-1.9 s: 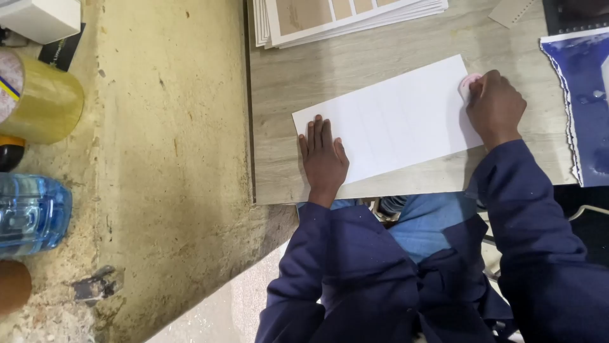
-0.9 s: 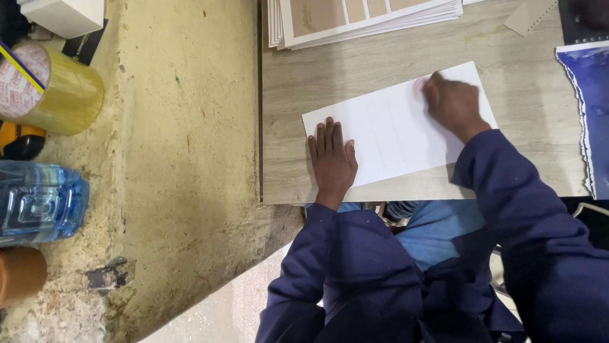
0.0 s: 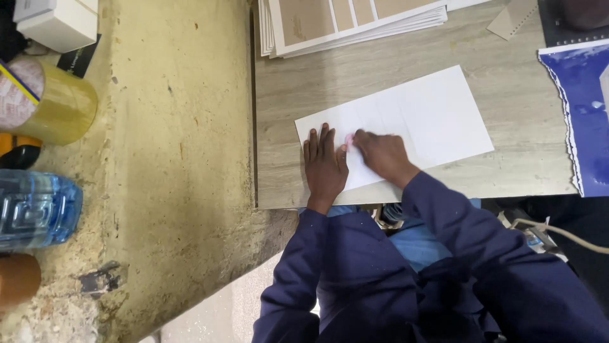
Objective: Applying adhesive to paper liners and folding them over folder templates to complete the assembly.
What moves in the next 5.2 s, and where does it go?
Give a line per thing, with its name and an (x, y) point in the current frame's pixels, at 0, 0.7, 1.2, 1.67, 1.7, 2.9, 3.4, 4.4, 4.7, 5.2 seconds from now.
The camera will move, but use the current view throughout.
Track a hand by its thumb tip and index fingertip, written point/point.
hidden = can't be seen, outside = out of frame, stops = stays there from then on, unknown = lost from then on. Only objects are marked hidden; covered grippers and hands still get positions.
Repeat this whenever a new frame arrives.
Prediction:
small pink and white sock: (352, 142) (354, 165) (456, 103) (316, 181) (322, 172) (347, 162) (433, 105) (400, 176) (378, 124) (376, 177)
left hand: (343, 147)/(332, 131) (333, 144)/(334, 131) (325, 138)/(321, 120) (309, 129)/(315, 120) (308, 129)/(313, 119) (332, 139)/(323, 117) stops
right hand: (354, 140)/(359, 141) (358, 168)/(359, 170) (466, 102)/(469, 101) (320, 178)/(322, 175) (325, 172)/(325, 169) (349, 165)/(351, 163) (439, 106)/(439, 101) (412, 179)/(403, 177) (387, 125)/(381, 125) (387, 181)/(378, 179)

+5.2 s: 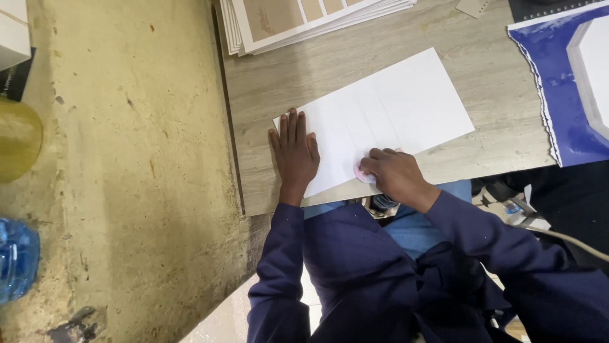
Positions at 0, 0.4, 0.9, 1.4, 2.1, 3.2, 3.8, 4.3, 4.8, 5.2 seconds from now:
small pink and white sock: (364, 170) (340, 87) (427, 113) (395, 73) (431, 76) (352, 138) (356, 141) (362, 135) (334, 152) (311, 150)
left hand: (313, 135)/(302, 114) (312, 135)/(301, 115) (315, 134)/(304, 114) (314, 136)/(303, 119) (314, 136)/(303, 118) (312, 134)/(302, 117) (310, 135)/(302, 117) (308, 136)/(303, 117) (339, 168)/(324, 135) (312, 144)/(314, 141)
right hand: (374, 172)/(365, 171) (343, 85)/(346, 86) (430, 119)/(441, 112) (403, 70)/(407, 65) (439, 74)/(439, 77) (363, 145)/(356, 142) (362, 141)/(362, 142) (374, 148)/(369, 134) (339, 137)/(336, 138) (335, 158)/(333, 146)

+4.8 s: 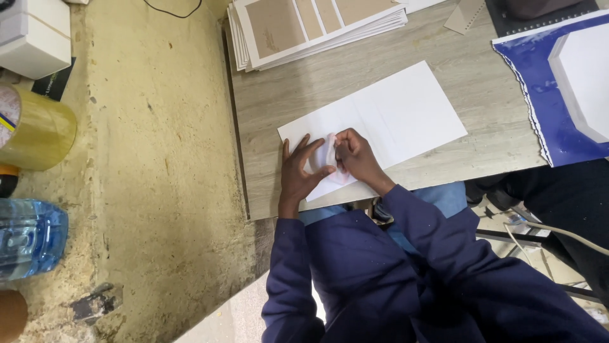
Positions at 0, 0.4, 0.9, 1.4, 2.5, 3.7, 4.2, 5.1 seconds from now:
small pink and white sock: (333, 156) (312, 155) (286, 152) (291, 153) (312, 150) (316, 152) (314, 155) (338, 209)
white paper-covered cardboard folder: (369, 131) (369, 131) (379, 150) (444, 63) (325, 12) stops
cardboard folder with white paper flaps: hidden hidden hidden hidden hidden outside outside (341, 149)
left hand: (338, 171)/(324, 140) (312, 149)/(315, 147) (274, 149)/(279, 150) (284, 149)/(286, 164) (303, 145)/(303, 156) (307, 147)/(304, 163) (304, 149)/(304, 163) (338, 205)/(343, 201)
right hand: (338, 142)/(335, 144) (334, 160)/(332, 149) (360, 219)/(358, 184) (481, 97)/(473, 116) (285, 58)/(285, 31) outside outside (355, 231)/(338, 198)

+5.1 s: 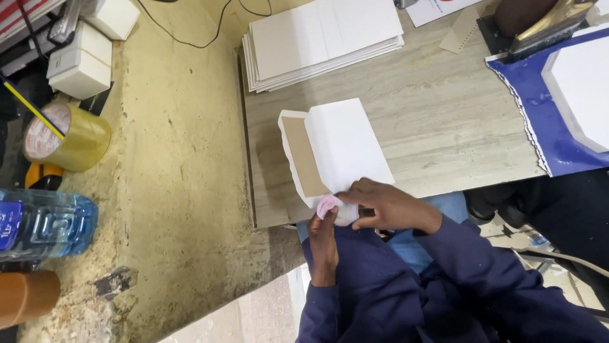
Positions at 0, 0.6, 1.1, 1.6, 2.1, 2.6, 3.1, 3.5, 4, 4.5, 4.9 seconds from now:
small pink and white sock: (336, 209) (362, 134) (369, 58) stops
cardboard folder with white paper flaps: (338, 152) (335, 152) (334, 151) (335, 154) (341, 155) (356, 161) (363, 161) (366, 162) (358, 161) stops
left hand: (337, 206)/(341, 202) (326, 210)/(314, 212) (327, 186)/(317, 178) (334, 191)/(325, 182) (333, 202)/(331, 193) (323, 203)/(322, 196) (274, 185)/(273, 174) (290, 142)/(282, 155) (278, 151)/(274, 140) (282, 154)/(284, 146) (318, 137)/(311, 133)
right hand: (351, 229)/(335, 198) (373, 141)/(371, 148) (363, 191)/(353, 171) (367, 183)/(354, 174) (365, 186)/(352, 180) (405, 156)/(412, 139) (449, 125)/(443, 120) (417, 104)/(420, 106) (408, 112)/(407, 105) (357, 134)/(365, 113) (353, 140)/(356, 119)

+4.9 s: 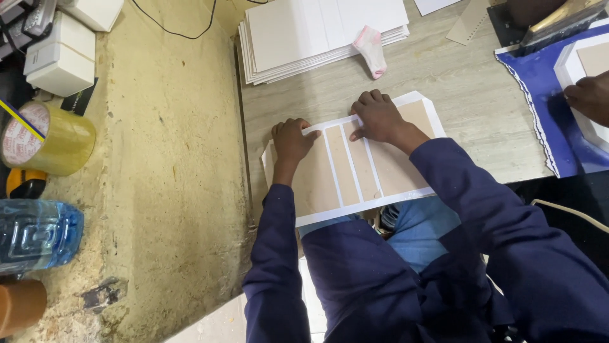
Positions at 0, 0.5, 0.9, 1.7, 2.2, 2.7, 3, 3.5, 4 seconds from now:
small pink and white sock: (371, 50) (371, 50) (371, 50) (371, 50) (371, 50) (371, 50) (371, 50) (371, 50) (361, 76)
left hand: (316, 134)/(309, 128) (334, 129)/(332, 131) (337, 145)/(336, 134) (344, 144)/(352, 130) (329, 146)/(340, 132) (309, 146)/(309, 140) (300, 145)/(302, 139) (300, 146)/(297, 139) (297, 146)/(298, 145)
right hand: (352, 136)/(355, 114) (353, 135)/(360, 122) (352, 137)/(359, 130) (351, 136)/(372, 110) (372, 128)/(376, 126) (377, 128)/(392, 103) (378, 124)/(395, 107) (381, 125)/(396, 116) (369, 100)/(364, 93)

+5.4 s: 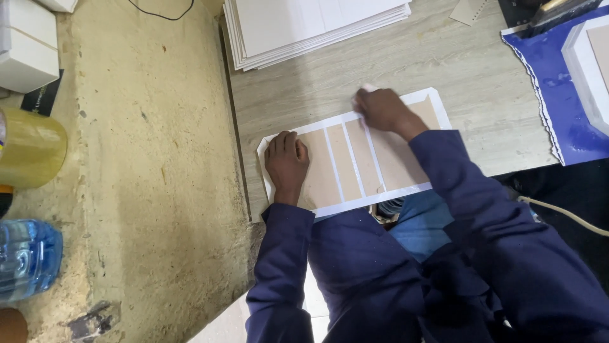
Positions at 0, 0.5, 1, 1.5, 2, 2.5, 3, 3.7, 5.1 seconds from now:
small pink and white sock: (364, 99) (408, 105) (417, 109) (421, 106) (405, 113) (348, 117) (306, 76) (316, 76) (316, 76)
cardboard folder with white paper flaps: (356, 157) (356, 157) (357, 158) (357, 157) (356, 160) (361, 156) (362, 160) (367, 224) (393, 145)
left hand: (297, 141)/(296, 135) (295, 142)/(289, 131) (294, 142)/(290, 133) (295, 142)/(290, 133) (295, 143)/(291, 134) (295, 141)/(291, 134) (337, 196)/(338, 208) (316, 208)/(321, 218) (293, 174)/(292, 169)
right hand: (360, 113)/(363, 104) (405, 98)/(408, 91) (413, 98)/(410, 98) (418, 94)/(417, 91) (399, 96)/(393, 97) (341, 108)/(338, 109) (336, 67)/(335, 54) (326, 212)/(285, 183) (438, 57)/(447, 57)

